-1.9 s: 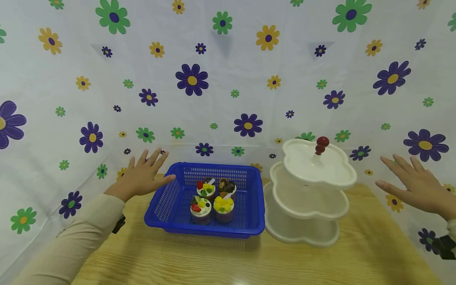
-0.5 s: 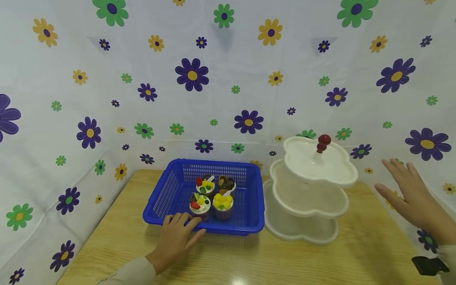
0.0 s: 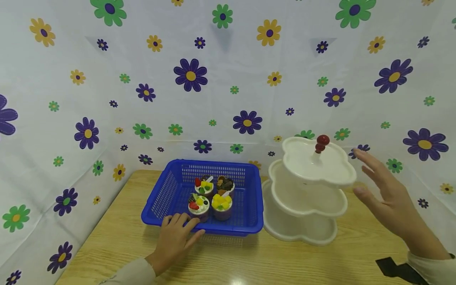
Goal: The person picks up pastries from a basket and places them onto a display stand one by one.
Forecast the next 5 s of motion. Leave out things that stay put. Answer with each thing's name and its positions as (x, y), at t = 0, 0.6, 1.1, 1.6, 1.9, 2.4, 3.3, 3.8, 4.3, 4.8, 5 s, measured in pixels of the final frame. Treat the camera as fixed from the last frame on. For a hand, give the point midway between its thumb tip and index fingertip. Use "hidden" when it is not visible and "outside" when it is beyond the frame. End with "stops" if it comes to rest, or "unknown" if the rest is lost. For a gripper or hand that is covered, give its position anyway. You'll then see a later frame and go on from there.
dessert cup with yellow mango topping: (222, 206) (222, 206) (222, 206) (220, 203) (220, 203) (220, 205) (230, 182) (271, 155) (309, 151) (308, 155) (308, 156)
right hand: (351, 169) (243, 186) (226, 193) (223, 201) (224, 202) (224, 202) (233, 179) (273, 152) (310, 146) (308, 151) (308, 152)

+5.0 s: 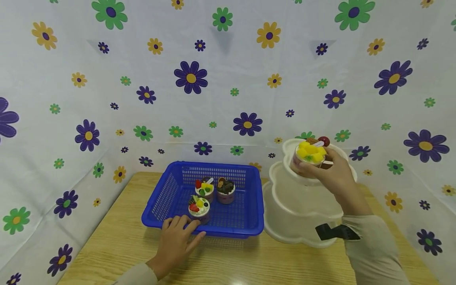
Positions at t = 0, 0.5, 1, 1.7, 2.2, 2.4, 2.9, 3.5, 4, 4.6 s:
right hand: (308, 153) (308, 154) (311, 155) (320, 153) (245, 175) (223, 188) (206, 203) stops

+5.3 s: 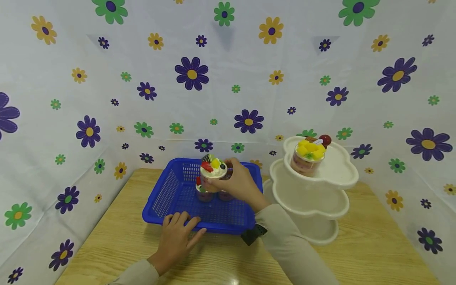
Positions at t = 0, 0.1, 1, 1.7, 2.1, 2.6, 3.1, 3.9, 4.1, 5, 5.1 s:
cream dessert cup with strawberry, blueberry and striped chocolate: (214, 173) (218, 168) (327, 142) (346, 160) (344, 162) (342, 162) stops
right hand: (218, 170) (222, 165) (333, 139) (352, 156) (348, 157) (345, 158) (346, 158) (312, 135) (277, 136) (229, 168) (230, 170)

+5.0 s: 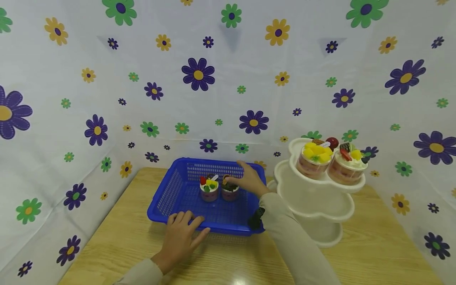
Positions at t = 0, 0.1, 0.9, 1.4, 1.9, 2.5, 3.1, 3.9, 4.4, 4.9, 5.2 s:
dessert cup with dark chocolate topping: (230, 188) (230, 188) (230, 187) (230, 187) (231, 186) (231, 178) (244, 174) (284, 201) (299, 208) (302, 208) (304, 200)
right hand: (233, 169) (234, 171) (233, 181) (233, 186) (233, 185) (233, 176) (245, 170) (285, 196) (301, 201) (305, 203) (306, 195)

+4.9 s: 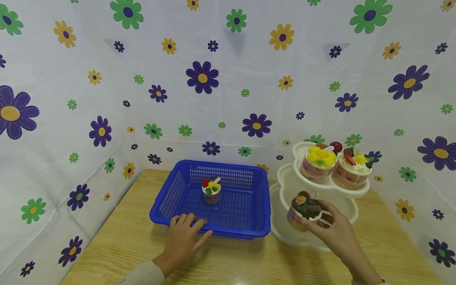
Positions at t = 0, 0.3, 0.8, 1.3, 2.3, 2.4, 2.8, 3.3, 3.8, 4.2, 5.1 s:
dessert cup with dark chocolate topping: (305, 211) (307, 204) (308, 200) stops
right hand: (308, 207) (309, 198) (307, 194) (310, 196) (317, 211) (313, 214) (266, 206) (225, 174) (219, 180) (220, 188) (216, 187)

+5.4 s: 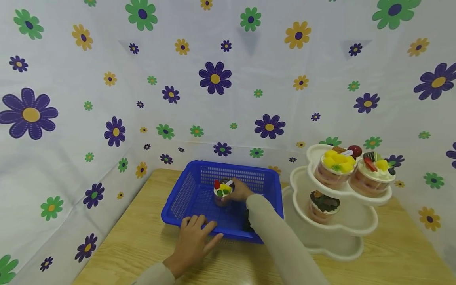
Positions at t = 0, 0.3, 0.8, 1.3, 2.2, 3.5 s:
cream dessert cup with red berry, yellow fruit and mint leaves: (223, 192) (225, 190) (228, 181) (247, 180) (339, 230) (359, 210)
right hand: (226, 190) (227, 186) (230, 178) (248, 177) (339, 223) (358, 204)

